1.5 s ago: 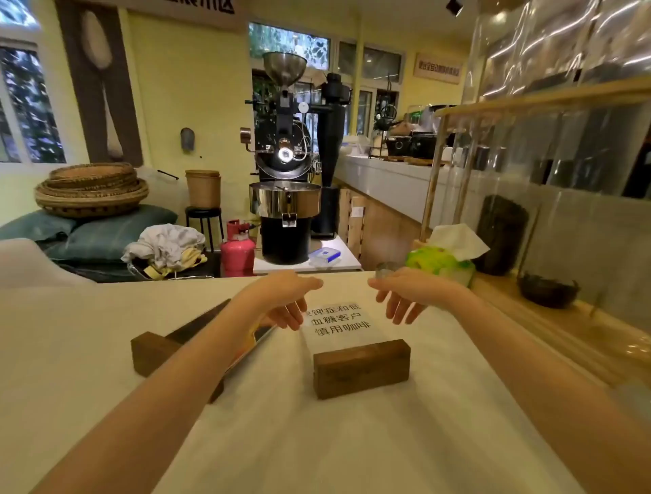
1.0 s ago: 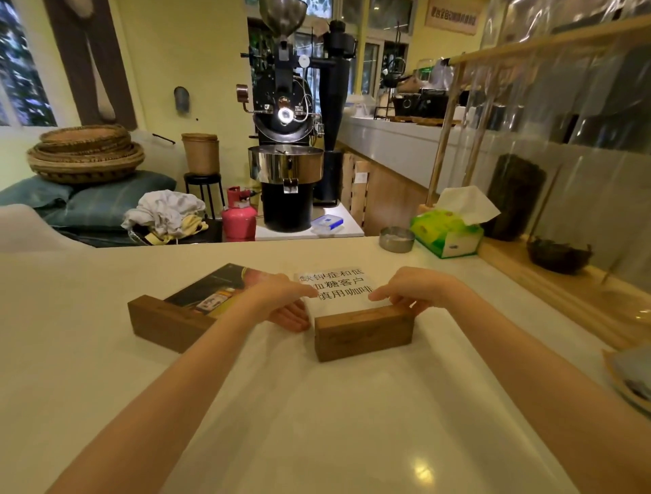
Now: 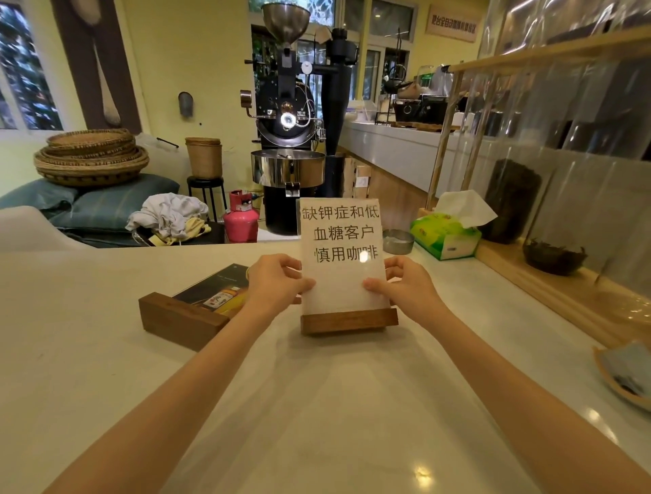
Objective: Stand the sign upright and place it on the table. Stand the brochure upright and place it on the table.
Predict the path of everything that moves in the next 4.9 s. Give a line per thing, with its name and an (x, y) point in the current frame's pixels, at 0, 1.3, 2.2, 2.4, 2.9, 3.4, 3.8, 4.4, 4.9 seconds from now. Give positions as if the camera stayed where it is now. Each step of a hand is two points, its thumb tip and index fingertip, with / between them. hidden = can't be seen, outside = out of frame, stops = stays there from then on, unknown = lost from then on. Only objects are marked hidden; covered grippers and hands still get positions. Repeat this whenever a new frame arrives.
black and orange brochure on a wooden base: (216, 299) (216, 299) (226, 301) (228, 296) (225, 281) (244, 276) (240, 281) (235, 284) (234, 287)
left hand: (315, 281)/(302, 266) (288, 255)/(282, 245) (200, 290)/(198, 287) (199, 288)/(198, 283) (199, 277)/(191, 252) (220, 283)/(204, 248) (217, 293)/(202, 252) (219, 294)/(207, 250) (231, 288)/(196, 234)
right hand: (361, 279)/(376, 267) (319, 266)/(319, 263) (232, 313)/(237, 309) (234, 307)/(240, 305) (233, 296)/(240, 290) (255, 310)/(261, 291) (255, 321)/(261, 299) (249, 327)/(257, 303) (381, 222)/(392, 212)

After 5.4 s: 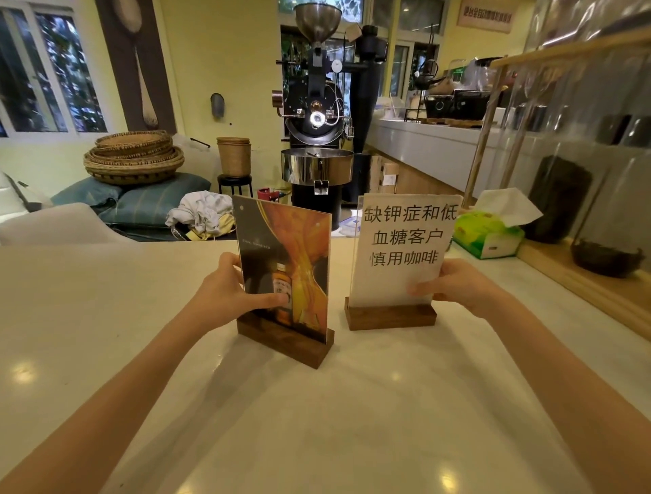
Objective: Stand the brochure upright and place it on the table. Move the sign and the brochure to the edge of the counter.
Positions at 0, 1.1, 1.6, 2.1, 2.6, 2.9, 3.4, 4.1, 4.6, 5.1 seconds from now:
white sign with Chinese text on a wooden base: (401, 261) (467, 266) (557, 271) (613, 272) outside outside outside stops
black and orange brochure on a wooden base: (286, 278) (362, 256) (446, 239) (514, 233) (554, 232) (564, 230) (564, 231) (576, 226) stops
left hand: (285, 295)/(250, 262) (360, 277)/(332, 244) (437, 260)/(411, 231) (499, 254)/(477, 224) (536, 256)/(517, 223) (545, 255)/(529, 223) (543, 262)/(528, 223) (559, 259)/(542, 231) (538, 278)/(539, 274) (540, 279)/(538, 273)
right hand: (406, 293)/(404, 265) (483, 290)/(476, 261) (577, 296)/(572, 274) (635, 300)/(634, 280) outside outside outside outside (594, 188)/(593, 188) (597, 188)/(597, 190)

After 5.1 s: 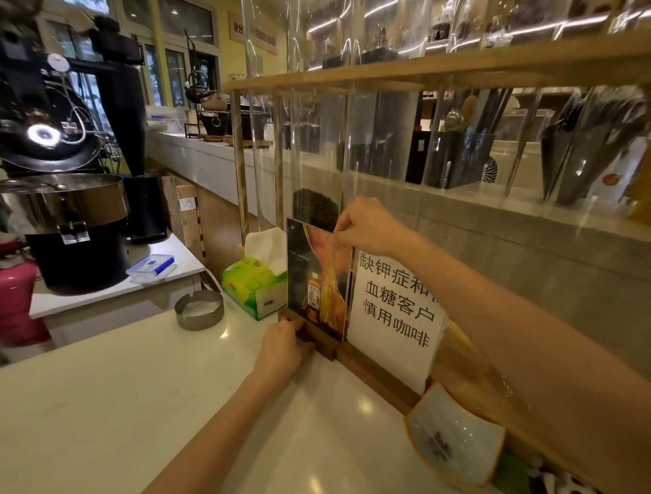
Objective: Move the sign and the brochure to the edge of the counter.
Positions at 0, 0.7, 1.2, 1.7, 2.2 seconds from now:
left hand: (312, 337)/(311, 326) (320, 336)/(316, 320) (335, 350)/(335, 339) (343, 349)/(348, 333) (342, 350)/(347, 334)
right hand: (328, 238)/(331, 238) (333, 231)/(335, 235) (361, 250)/(372, 257) (374, 253)/(376, 252) (374, 256)/(373, 246)

